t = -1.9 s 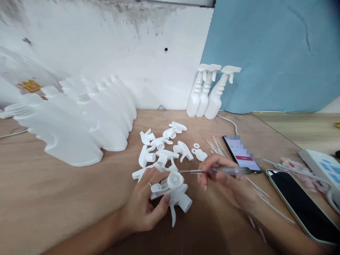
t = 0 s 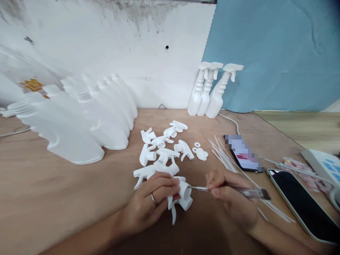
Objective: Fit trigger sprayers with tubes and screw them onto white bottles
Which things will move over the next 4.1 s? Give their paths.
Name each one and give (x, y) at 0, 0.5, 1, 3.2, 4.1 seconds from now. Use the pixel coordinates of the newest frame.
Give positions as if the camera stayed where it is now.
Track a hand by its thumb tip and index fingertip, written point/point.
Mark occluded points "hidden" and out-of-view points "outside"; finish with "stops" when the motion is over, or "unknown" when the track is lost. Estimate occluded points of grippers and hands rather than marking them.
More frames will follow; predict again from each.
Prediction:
clear-handled screwdriver: (231, 191) (212, 173) (216, 154) (226, 118) (205, 113)
white trigger sprayer: (178, 190) (171, 182) (164, 175) hidden hidden
white trigger sprayer: (205, 67) (205, 67) (205, 67) (159, 60) (180, 92)
white plastic bottle: (194, 100) (194, 100) (194, 100) (186, 157) (169, 172)
left hand: (222, 196)/(233, 190) (220, 187)/(223, 180) (209, 183)/(212, 180) (242, 127)/(220, 107) (235, 130)/(239, 129)
right hand: (263, 189)/(267, 195) (258, 171)/(262, 174) (271, 150)/(271, 155) (298, 32)/(244, 69) (233, 102)/(246, 117)

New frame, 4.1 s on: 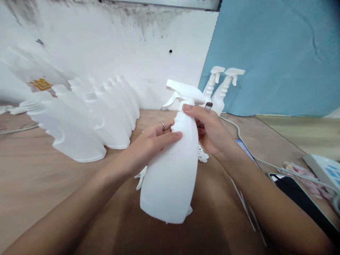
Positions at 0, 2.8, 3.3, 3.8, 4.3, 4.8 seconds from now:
clear-handled screwdriver: (207, 113) (246, 102) (239, 116) (233, 130) (198, 198) (218, 176)
white trigger sprayer: (184, 93) (232, 76) (219, 95) (221, 124) (170, 176) (166, 175)
white plastic bottle: (171, 170) hidden (103, 136) stops
right hand: (235, 104)/(247, 119) (291, 80)/(273, 90) (268, 98)/(282, 107) (275, 127)/(274, 126) (239, 187)/(227, 171) (265, 178)/(253, 173)

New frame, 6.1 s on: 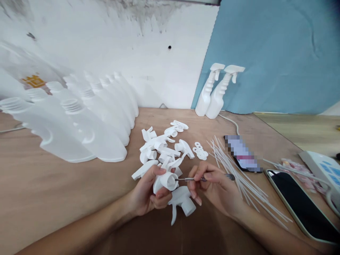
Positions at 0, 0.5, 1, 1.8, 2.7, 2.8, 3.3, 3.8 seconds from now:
clear-handled screwdriver: (208, 178) (205, 179) (206, 178) (229, 153) (223, 77) (223, 78) (228, 118) (213, 122)
white trigger sprayer: (166, 181) (166, 180) (166, 170) (168, 170) (165, 176) (165, 177) (163, 181) (163, 181)
white trigger sprayer: (217, 69) (217, 69) (217, 69) (217, 69) (215, 66) (212, 63) (173, 62) (173, 88)
white plastic bottle: (203, 100) (203, 100) (203, 100) (203, 100) (203, 100) (205, 102) (181, 140) (172, 175)
left hand: (216, 170)/(208, 191) (216, 169)/(211, 189) (215, 161)/(219, 180) (214, 177)/(231, 167) (216, 179)/(229, 169) (216, 175)/(228, 165) (245, 135)/(236, 114) (234, 135)/(236, 141)
right hand: (255, 176)/(253, 182) (251, 176)/(249, 182) (252, 176)/(242, 176) (269, 142)/(263, 152) (282, 60)/(265, 73) (282, 58)/(262, 70) (311, 47)/(245, 64) (249, 99)/(247, 114)

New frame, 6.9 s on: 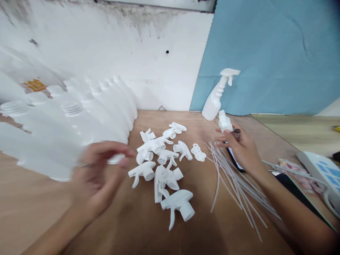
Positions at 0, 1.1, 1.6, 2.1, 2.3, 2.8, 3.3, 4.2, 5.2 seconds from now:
clear-handled screwdriver: (235, 135) (204, 179) (207, 190) (205, 206) (206, 210) (210, 193) (202, 184) (224, 153) hidden
white trigger sprayer: (225, 123) (161, 171) (160, 176) (159, 178) (161, 175) (161, 186) (156, 186) (154, 155) (154, 145)
left hand: (192, 159)/(188, 147) (207, 164)/(214, 173) (216, 167)/(213, 174) (217, 164)/(211, 183) (218, 164)/(215, 174) (225, 178)/(220, 180) (213, 167)/(204, 192) (208, 163)/(207, 152) (213, 174)/(215, 159)
right hand: (274, 132)/(273, 120) (243, 184)/(237, 176) (246, 194)/(238, 192) (241, 198)/(232, 198) (239, 203)/(231, 202) (248, 199)/(242, 201) (252, 188)/(249, 186) (270, 150)/(270, 153) (261, 100)/(265, 100)

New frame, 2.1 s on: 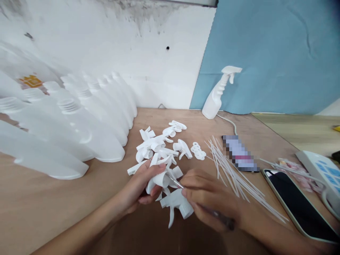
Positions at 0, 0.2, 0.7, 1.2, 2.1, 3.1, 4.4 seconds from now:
clear-handled screwdriver: (205, 206) (205, 210) (209, 192) (202, 183) (223, 152) hidden (221, 132)
white trigger sprayer: (158, 177) (160, 174) (160, 185) (155, 185) (153, 154) (153, 144) hidden
white trigger sprayer: (231, 72) (231, 72) (231, 72) (231, 72) (231, 72) (231, 72) (232, 103)
white plastic bottle: (213, 102) (213, 102) (213, 102) (213, 102) (213, 102) (213, 103) (173, 147)
left hand: (217, 164)/(211, 183) (218, 163)/(215, 173) (225, 177)/(219, 180) (213, 167)/(204, 192) (207, 162)/(207, 151) (212, 174)/(214, 158) (207, 168)/(199, 148)
right hand: (241, 198)/(232, 198) (239, 202)/(230, 202) (248, 199)/(242, 201) (252, 188)/(250, 186) (270, 149)/(270, 153) (262, 99)/(265, 99) (268, 109)/(272, 120)

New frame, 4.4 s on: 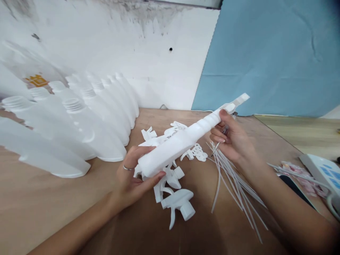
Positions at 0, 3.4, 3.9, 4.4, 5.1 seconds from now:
clear-handled screwdriver: (223, 132) (218, 141) (218, 139) (213, 149) (204, 172)
white trigger sprayer: (235, 104) (198, 139) (157, 154) (152, 157) (158, 158)
white plastic bottle: (175, 147) (77, 150) stops
left hand: (209, 168)/(201, 148) (212, 151)/(216, 150) (204, 162)/(210, 154) (200, 150)/(209, 158) (212, 158)/(215, 158)
right hand: (271, 111)/(275, 121) (255, 141)/(250, 138) (256, 127)/(253, 141) unknown

